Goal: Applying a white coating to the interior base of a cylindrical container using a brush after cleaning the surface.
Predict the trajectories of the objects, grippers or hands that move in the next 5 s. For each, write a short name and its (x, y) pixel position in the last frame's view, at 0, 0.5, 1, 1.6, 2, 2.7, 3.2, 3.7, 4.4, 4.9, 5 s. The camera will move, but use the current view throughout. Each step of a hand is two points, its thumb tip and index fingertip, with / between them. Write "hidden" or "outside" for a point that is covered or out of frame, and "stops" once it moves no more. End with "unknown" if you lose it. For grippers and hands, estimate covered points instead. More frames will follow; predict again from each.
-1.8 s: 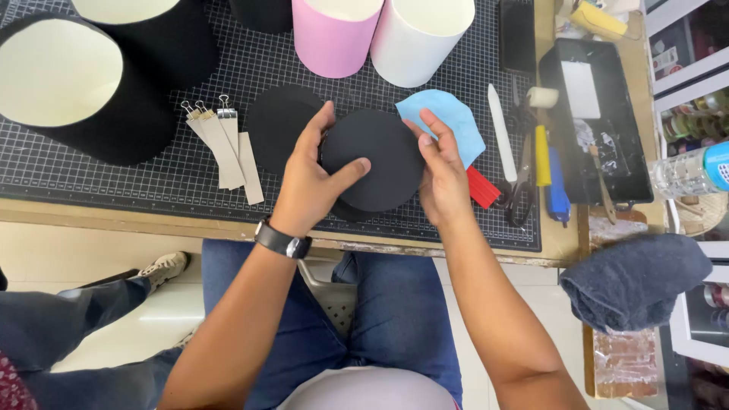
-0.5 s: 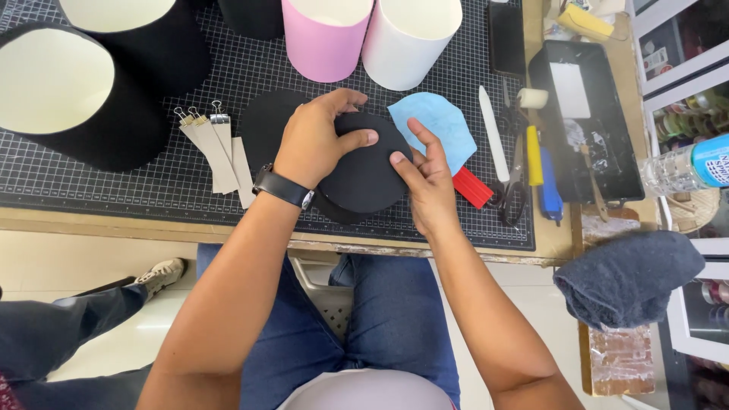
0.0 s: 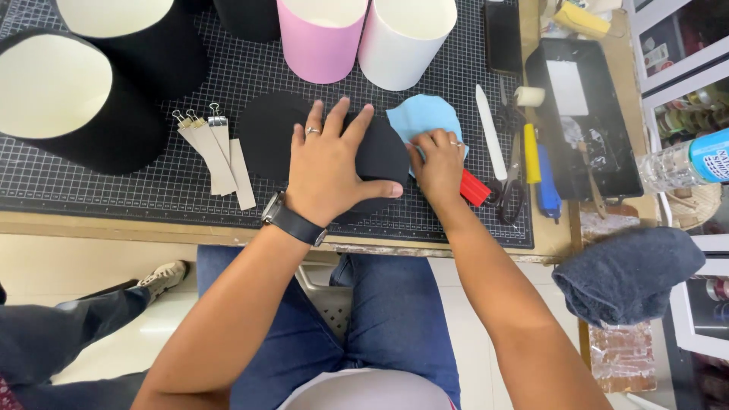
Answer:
small black cylindrical container: (364, 163) (362, 163) (350, 159) (344, 163) (342, 185) (337, 184) (335, 186) (349, 182) (345, 189) (347, 206) (348, 200)
light blue cloth: (425, 122) (405, 172) (406, 172) (394, 163) (395, 201) (387, 206) (378, 173) (394, 199) (387, 212) (377, 195) (382, 193)
left hand: (398, 193)/(368, 110) (383, 170)/(328, 88) (359, 156)/(276, 84) (356, 159)/(287, 82) (355, 175)/(275, 105) (347, 200)/(266, 145) (348, 197)/(270, 128) (341, 181)/(275, 134) (343, 192)/(273, 141) (350, 184)/(281, 124) (349, 169)/(278, 112)
right hand: (406, 148)/(412, 144) (399, 160)/(409, 148) (394, 138)/(402, 136) (372, 120)/(383, 115) (394, 162)/(399, 156) (394, 165)/(397, 161) (346, 137)/(341, 127) (402, 152)/(405, 149) (399, 169)/(397, 164) (349, 154)/(346, 144) (379, 146)/(380, 139)

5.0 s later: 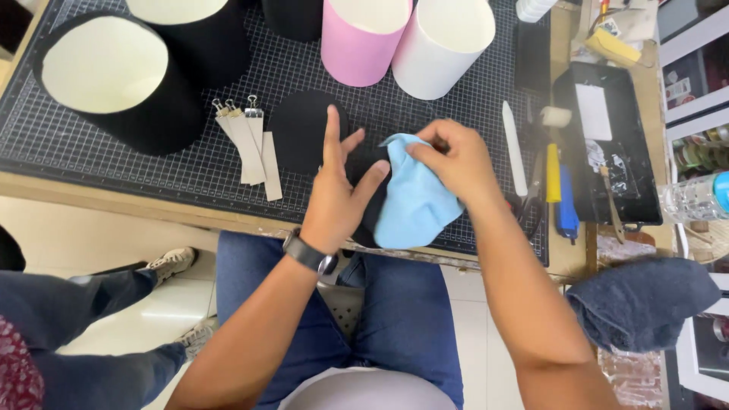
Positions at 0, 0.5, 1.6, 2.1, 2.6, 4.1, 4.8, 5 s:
small black cylindrical container: (382, 199) (393, 200) (398, 186) (393, 170) (393, 168) (389, 169) (395, 173) (396, 172)
light blue cloth: (413, 196) (403, 190) (478, 114) stops
red plastic scraper: hidden hidden (482, 145) (395, 143) (388, 138) (387, 133) (381, 155) (384, 164)
left hand: (386, 169)/(325, 109) (377, 184)/(320, 126) (411, 250)/(324, 146) (412, 220)/(331, 126) (411, 220)/(331, 124) (416, 218)/(334, 126) (410, 223)/(336, 125) (410, 224)/(335, 124)
right hand: (412, 150)/(413, 144) (369, 154)/(372, 142) (478, 151)/(489, 146) (410, 151)/(408, 140) (401, 147)/(398, 135) (397, 143)/(399, 131) (395, 160)/(391, 148) (398, 166)/(393, 157)

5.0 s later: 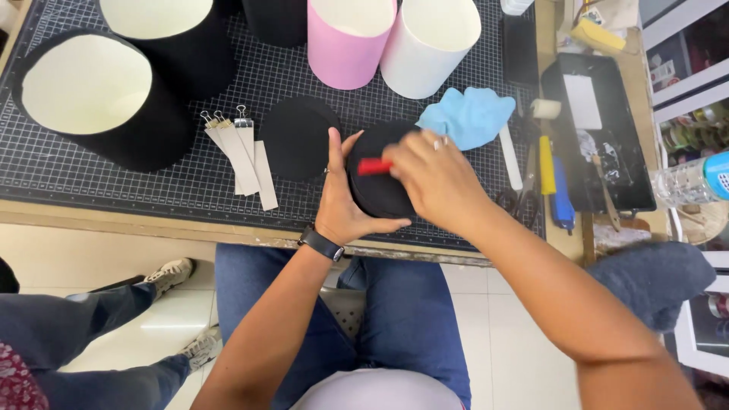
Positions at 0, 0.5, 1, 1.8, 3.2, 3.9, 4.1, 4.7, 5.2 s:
small black cylindrical container: (390, 174) (394, 169) (397, 175) (400, 180) (401, 179) (405, 176) (408, 185) (411, 180) (412, 178)
red plastic scraper: (377, 166) (388, 175) (407, 125) (397, 148) (405, 133) (426, 126) (417, 131) (413, 138) (395, 168)
left hand: (407, 225)/(326, 130) (410, 222)/(329, 132) (426, 219)/(334, 152) (422, 231)/(339, 135) (427, 228)/(339, 139) (432, 221)/(343, 144) (429, 245)/(333, 165) (421, 234)/(352, 135) (426, 234)/(355, 135)
right hand: (392, 168)/(386, 159) (400, 186)/(398, 174) (416, 140)/(421, 123) (410, 158)/(411, 144) (415, 148)/(420, 135) (434, 142)/(442, 131) (424, 144)/(430, 133) (426, 150)/(428, 136) (410, 178)/(405, 167)

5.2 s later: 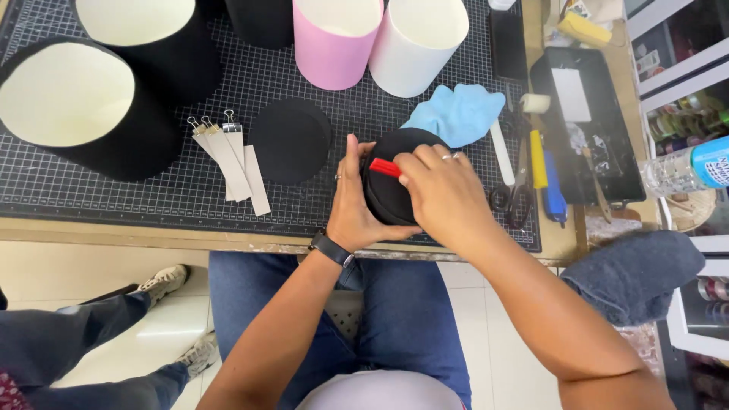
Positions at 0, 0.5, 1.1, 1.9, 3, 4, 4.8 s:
red plastic scraper: (387, 169) (417, 128) (392, 150) (421, 133) (429, 132) (395, 176) (412, 139)
left hand: (420, 234)/(345, 137) (420, 230)/(346, 138) (414, 236)/(344, 128) (416, 234)/(350, 131) (421, 236)/(332, 149) (414, 229)/(335, 134) (414, 229)/(337, 136)
right hand: (403, 178)/(398, 167) (427, 145)/(432, 132) (406, 162)/(403, 152) (430, 146)/(432, 130) (436, 146)/(438, 137) (404, 189)/(402, 175) (417, 157)/(421, 145)

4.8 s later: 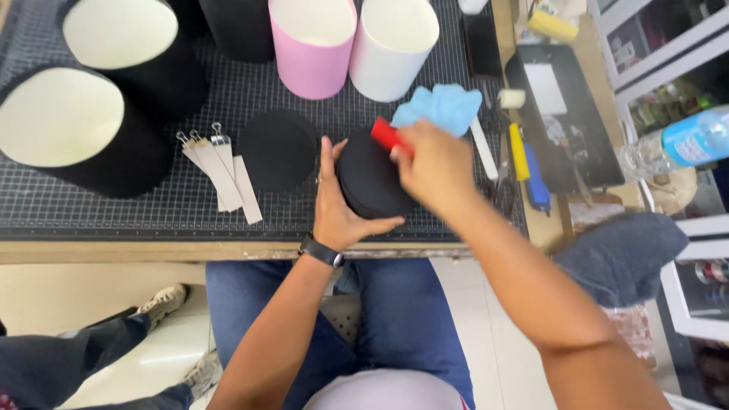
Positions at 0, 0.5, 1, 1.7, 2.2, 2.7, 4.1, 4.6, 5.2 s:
small black cylindrical container: (380, 173) (379, 175) (386, 180) (387, 187) (385, 189) (384, 187) (380, 182) (364, 186) (362, 187)
light blue cloth: (440, 109) (440, 109) (440, 109) (440, 109) (440, 109) (440, 109) (440, 109) (438, 111) (381, 149)
red plastic scraper: (391, 138) (379, 157) (436, 147) (418, 149) (383, 156) (372, 197) (469, 135) (457, 163) (439, 204)
left hand: (400, 224)/(319, 139) (401, 222)/(320, 142) (400, 232)/(322, 175) (403, 242)/(313, 151) (405, 239)/(321, 150) (403, 241)/(321, 149) (398, 231)/(310, 150) (389, 236)/(286, 163) (357, 193)/(284, 143)
right hand: (397, 154)/(400, 142) (387, 171)/(387, 157) (434, 145)/(432, 142) (416, 167)/(422, 156) (387, 173)/(382, 164) (385, 206)/(378, 200) (454, 132)/(474, 107) (407, 133)/(413, 118) (388, 148)/(391, 143)

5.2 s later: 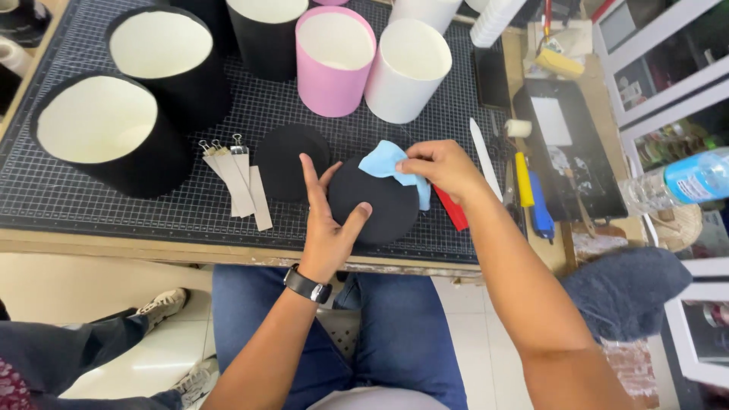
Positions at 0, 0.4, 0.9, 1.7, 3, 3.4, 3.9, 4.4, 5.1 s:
small black cylindrical container: (372, 202) (373, 202) (374, 216) (366, 217) (346, 218) (359, 192) (366, 142) (370, 125) (370, 125)
light blue cloth: (393, 166) (355, 163) (371, 174) (352, 174) (433, 177) stops
large black cylindrical container: (111, 133) (111, 133) (111, 133) (111, 133) (111, 133) (111, 133) (111, 133) (111, 133) (133, 133)
left hand: (367, 207)/(302, 156) (363, 204)/(291, 156) (376, 221)/(295, 157) (373, 220)/(287, 152) (295, 197)/(309, 179) (314, 185)/(311, 159) (381, 177)/(358, 165) (351, 157)/(333, 124) (191, 169)/(178, 174)
right hand: (399, 167)/(401, 162) (359, 159)/(360, 152) (369, 171)/(365, 161) (347, 171)/(347, 163) (402, 196)/(391, 179) (415, 183)/(408, 163) (414, 195)/(419, 179) (406, 214)/(412, 200) (405, 220)/(404, 211)

